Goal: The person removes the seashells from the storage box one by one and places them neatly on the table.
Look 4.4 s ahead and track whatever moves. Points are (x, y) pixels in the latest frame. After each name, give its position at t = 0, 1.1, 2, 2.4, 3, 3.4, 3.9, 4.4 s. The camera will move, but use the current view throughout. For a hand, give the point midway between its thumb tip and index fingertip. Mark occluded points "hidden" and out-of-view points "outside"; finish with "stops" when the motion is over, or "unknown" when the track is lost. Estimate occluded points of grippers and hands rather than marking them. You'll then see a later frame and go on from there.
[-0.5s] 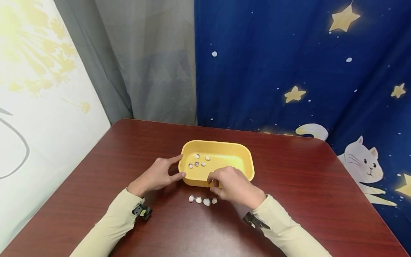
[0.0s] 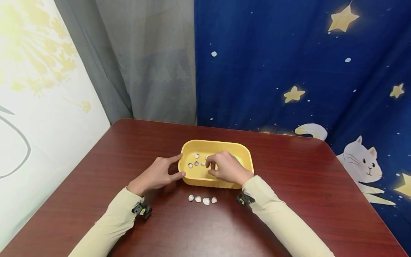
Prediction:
small white seashell: (203, 163) hidden hidden (207, 165) (208, 168) (210, 171) (213, 175) (217, 182)
right hand: (204, 171) (200, 166) (203, 168) (204, 168) (205, 171) (205, 174) (209, 177) (212, 184)

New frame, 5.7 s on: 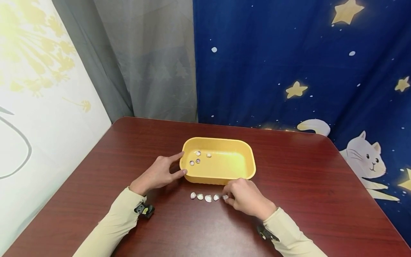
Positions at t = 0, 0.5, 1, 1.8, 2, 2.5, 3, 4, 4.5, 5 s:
right hand: (221, 199) (223, 200) (221, 200) (221, 200) (220, 198) (216, 182) (210, 161) (195, 152) (194, 155) (193, 155)

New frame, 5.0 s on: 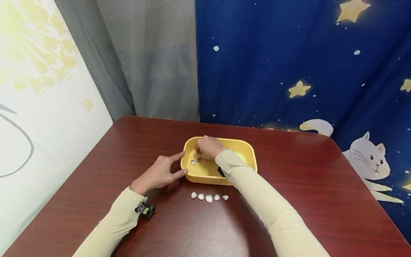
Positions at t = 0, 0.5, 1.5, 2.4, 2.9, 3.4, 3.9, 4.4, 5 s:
white seashell: (200, 153) (200, 153) (206, 156) (214, 181) (204, 201) (194, 204) stops
right hand: (194, 155) (195, 156) (203, 157) (210, 183) (200, 202) (190, 205) (187, 206) (189, 194) (195, 167)

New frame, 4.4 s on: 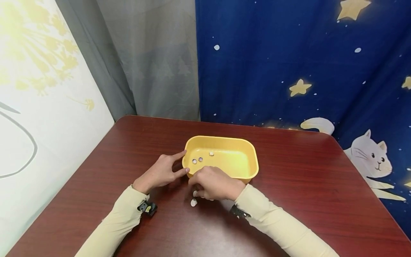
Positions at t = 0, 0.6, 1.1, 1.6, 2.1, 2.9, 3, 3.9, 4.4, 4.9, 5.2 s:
grayish white seashell: (195, 161) (195, 161) (195, 161) (194, 161) (195, 161) (199, 162) (200, 162) (203, 168) (205, 176) (204, 186) (203, 192)
right hand: (190, 193) (196, 166) (192, 161) (191, 162) (191, 163) (196, 164) (197, 164) (200, 170) (200, 177) (200, 189) (199, 194)

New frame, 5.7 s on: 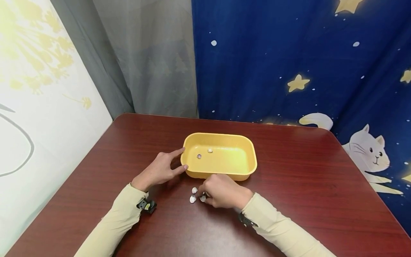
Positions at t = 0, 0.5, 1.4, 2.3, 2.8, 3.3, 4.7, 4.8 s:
right hand: (196, 200) (196, 202) (197, 191) (195, 160) (195, 156) (197, 158) (201, 162) (201, 162)

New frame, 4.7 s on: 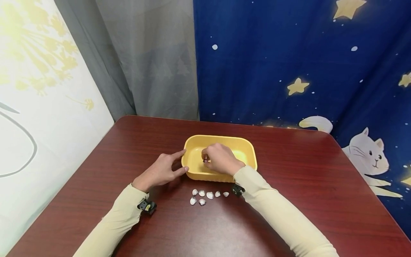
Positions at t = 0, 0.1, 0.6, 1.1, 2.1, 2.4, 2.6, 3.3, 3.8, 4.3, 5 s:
purplish seashell: (206, 160) (206, 160) (208, 163) (209, 170) (210, 198) (211, 202) stops
right hand: (201, 163) (202, 163) (203, 166) (203, 172) (205, 199) (206, 203) (207, 204) (207, 195) (205, 164) (207, 155) (205, 152)

